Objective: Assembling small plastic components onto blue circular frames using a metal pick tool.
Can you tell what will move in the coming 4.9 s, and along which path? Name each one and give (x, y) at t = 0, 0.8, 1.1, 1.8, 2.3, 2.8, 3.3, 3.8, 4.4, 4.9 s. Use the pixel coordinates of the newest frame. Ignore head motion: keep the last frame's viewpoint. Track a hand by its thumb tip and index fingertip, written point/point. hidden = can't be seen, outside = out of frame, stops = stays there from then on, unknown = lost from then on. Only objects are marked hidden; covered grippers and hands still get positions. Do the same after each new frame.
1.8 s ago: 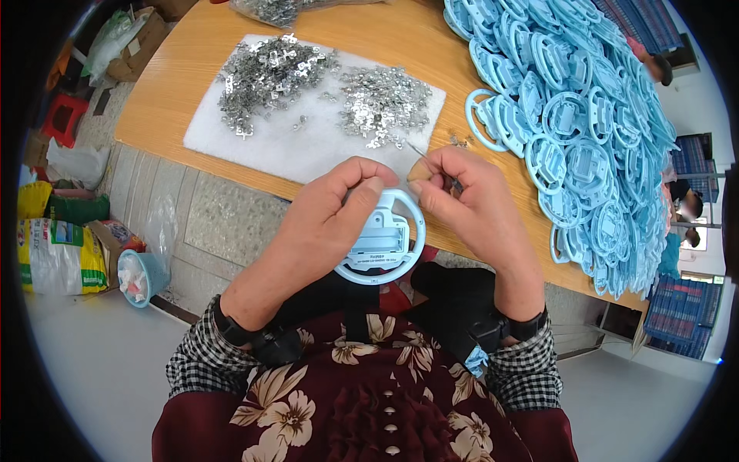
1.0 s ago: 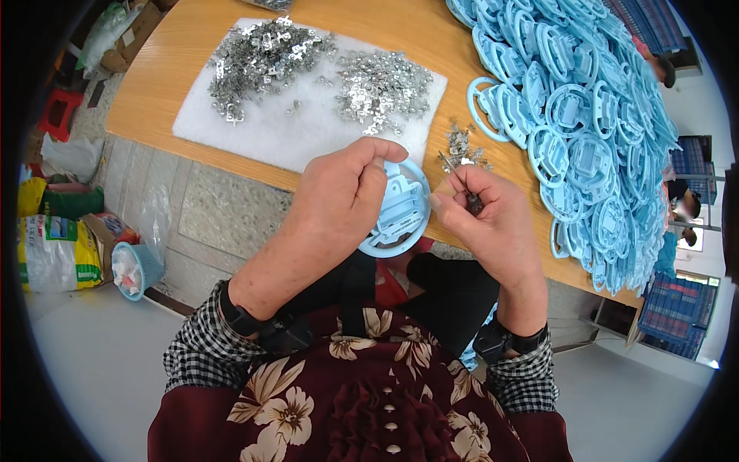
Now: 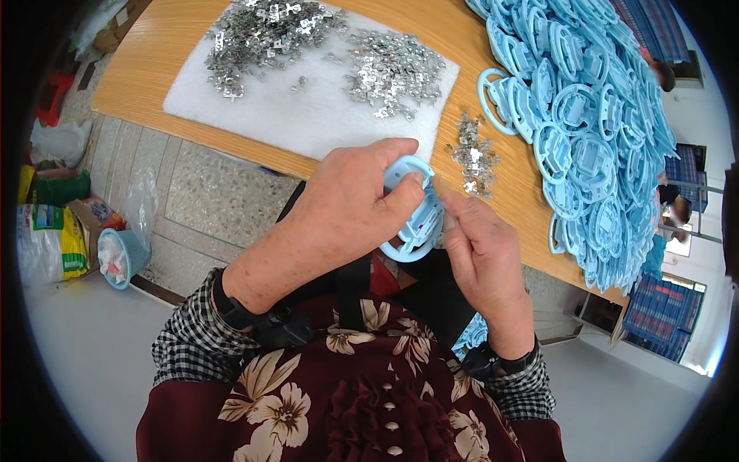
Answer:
light blue plastic wheel frame: (409, 209) (413, 210) (413, 211) (412, 210) (435, 236) (421, 242) (421, 257) (422, 263) (391, 211) (397, 226)
metal pick tool: (442, 204) (446, 197) (444, 195) (437, 190) (494, 219) (494, 238) (493, 226) (511, 186) (445, 126) (511, 179)
left hand: (407, 183)/(403, 158) (411, 185)/(405, 157) (407, 182)/(402, 152) (406, 181)/(406, 150) (416, 214)/(433, 175) (436, 222)/(449, 212) (440, 236)/(448, 256) (412, 240)/(432, 213) (379, 200)/(386, 163) (385, 210)/(401, 172)
right hand: (443, 225)/(440, 203) (463, 217)/(456, 193) (465, 223)/(452, 200) (473, 222)/(456, 197) (490, 222)/(464, 218) (471, 237)/(480, 205) (482, 239)/(469, 226) (499, 186)/(507, 174) (439, 132)/(440, 116) (498, 184)/(504, 172)

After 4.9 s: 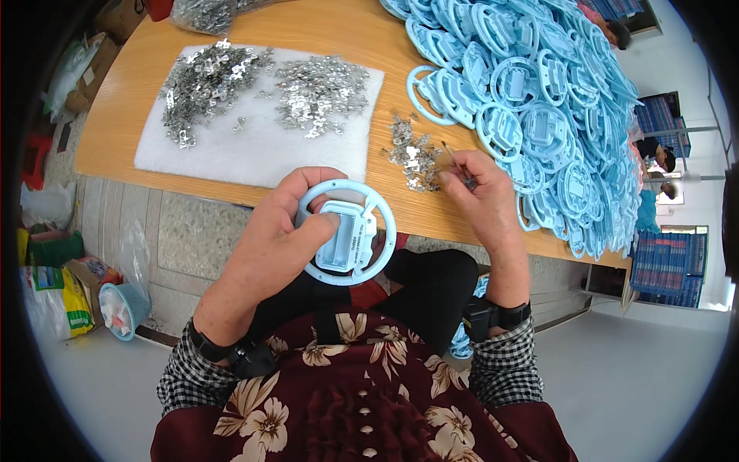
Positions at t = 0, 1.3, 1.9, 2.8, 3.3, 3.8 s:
light blue plastic wheel frame: (345, 233) (373, 242) (359, 239) (381, 241) (390, 247) (352, 228)
metal pick tool: (460, 167) (424, 214) (428, 214) (434, 213) (438, 212) (428, 207)
left hand: (329, 221)/(341, 184) (384, 196)/(384, 198) (367, 193)/(368, 191) (356, 219)/(375, 179) (376, 242)/(406, 190) (358, 194)/(387, 206)
right hand: (448, 175)/(451, 162) (405, 225)/(411, 217) (394, 242)/(387, 218) (418, 214)/(399, 215) (420, 216)/(403, 222) (401, 208)/(396, 196)

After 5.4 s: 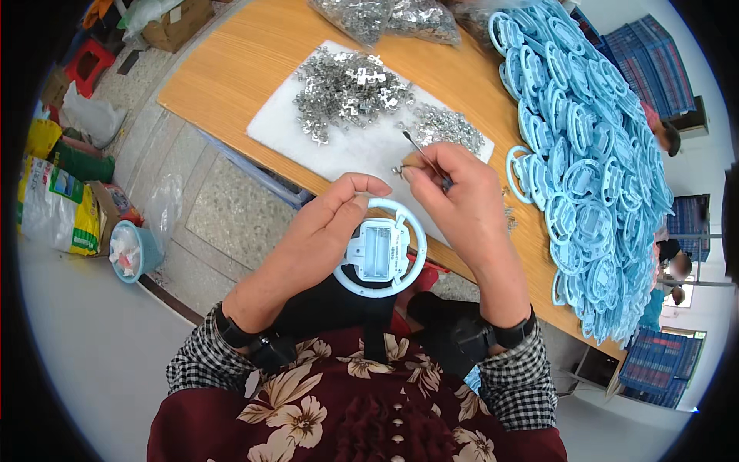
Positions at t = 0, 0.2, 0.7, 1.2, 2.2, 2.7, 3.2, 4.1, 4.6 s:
light blue plastic wheel frame: (379, 247) (393, 242) (417, 258) (460, 261) (486, 278) (443, 243) (423, 230) stops
metal pick tool: (430, 163) (450, 182) (471, 214) (511, 269) (520, 299) (521, 263) (477, 218) (473, 223) (457, 220)
small metal spring contact: (398, 171) (416, 185) (443, 227) (486, 264) (494, 300) (491, 252) (452, 213) hidden hidden
left hand: (366, 200)/(386, 196) (387, 192)/(400, 193) (437, 227)/(428, 226) (461, 240)/(470, 224) (488, 284)/(493, 239) (450, 245)/(454, 204) (431, 221)/(423, 190) (437, 228)/(427, 194) (434, 228)/(425, 195)
right hand: (408, 171)/(415, 162) (426, 194)/(434, 185) (456, 234)/(458, 230) (493, 271)/(490, 270) (500, 310)/(499, 306) (499, 265)/(500, 259) (461, 224)/(466, 214) (472, 238)/(471, 222) (470, 243)/(465, 223)

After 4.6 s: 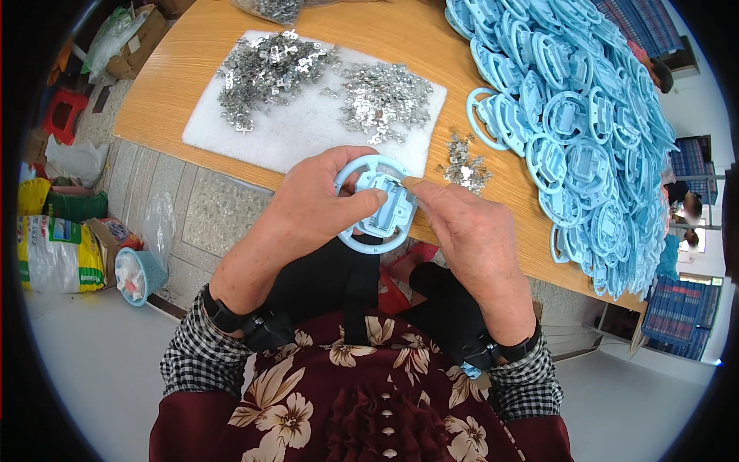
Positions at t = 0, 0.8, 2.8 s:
light blue plastic wheel frame: (375, 204) (377, 204) (474, 273)
left hand: (380, 198)/(373, 164) (385, 197)/(375, 163) (465, 229)/(470, 213)
right hand: (430, 209)/(417, 187) (431, 207)/(418, 185) (471, 277)/(479, 257)

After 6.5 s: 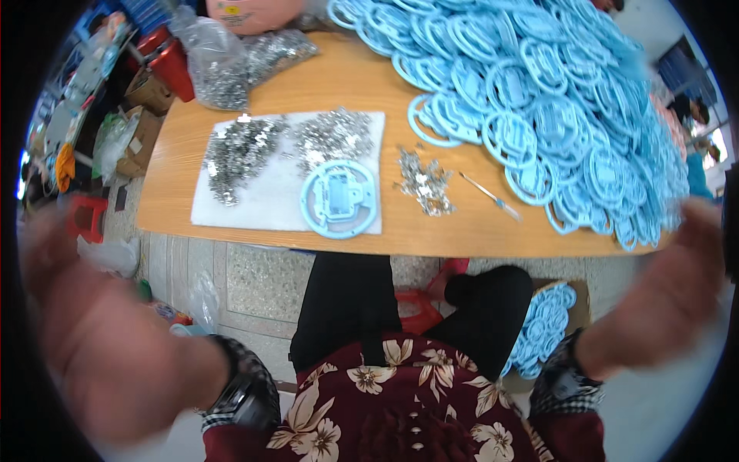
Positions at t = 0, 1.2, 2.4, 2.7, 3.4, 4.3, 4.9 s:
light blue plastic wheel frame: (338, 199) (330, 186) (382, 248) (386, 246) (428, 238) hidden hidden
metal pick tool: (491, 196) (495, 195) (487, 210) (464, 220) (495, 242) (584, 345) (562, 275)
light blue plastic wheel frame: hidden hidden hidden hidden hidden (451, 82) (485, 213)
left hand: (108, 242)/(128, 180) (339, 215)/(291, 152) (361, 217)/(377, 205) (362, 214)/(380, 202) (398, 213)/(412, 196) (445, 74)/(437, 53) (460, 186)/(468, 150)

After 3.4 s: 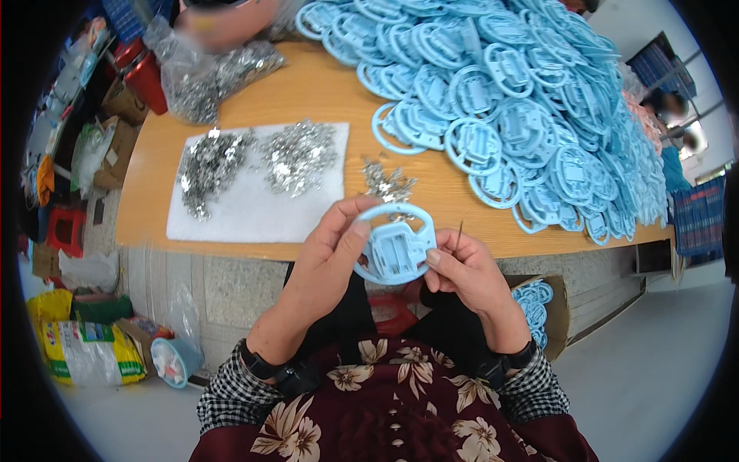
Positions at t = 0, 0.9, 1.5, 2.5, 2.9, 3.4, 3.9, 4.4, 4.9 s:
metal pick tool: (457, 245) (563, 339) (528, 274) (445, 247) (432, 240) (374, 172) (230, 186) (250, 179) (251, 175)
light blue plastic wheel frame: hidden (416, 88) (447, 218) (386, 267) (372, 270) (312, 285) (292, 293) (281, 286) (258, 259)
left hand: (361, 221)/(376, 204) (409, 81)/(402, 60) (420, 192)/(428, 156) (357, 256)/(372, 222) (351, 245)/(366, 234) (290, 252)/(307, 245) (276, 263)/(294, 257) (253, 239)/(275, 231) (236, 208)/(248, 203)
right hand: (431, 252)/(420, 250) (552, 335)/(555, 332) (496, 267)/(481, 257) (426, 243)/(415, 251) (413, 241)/(406, 247) (374, 178)/(376, 167) (240, 189)/(241, 179) (264, 192)/(271, 182) (256, 202)/(261, 198)

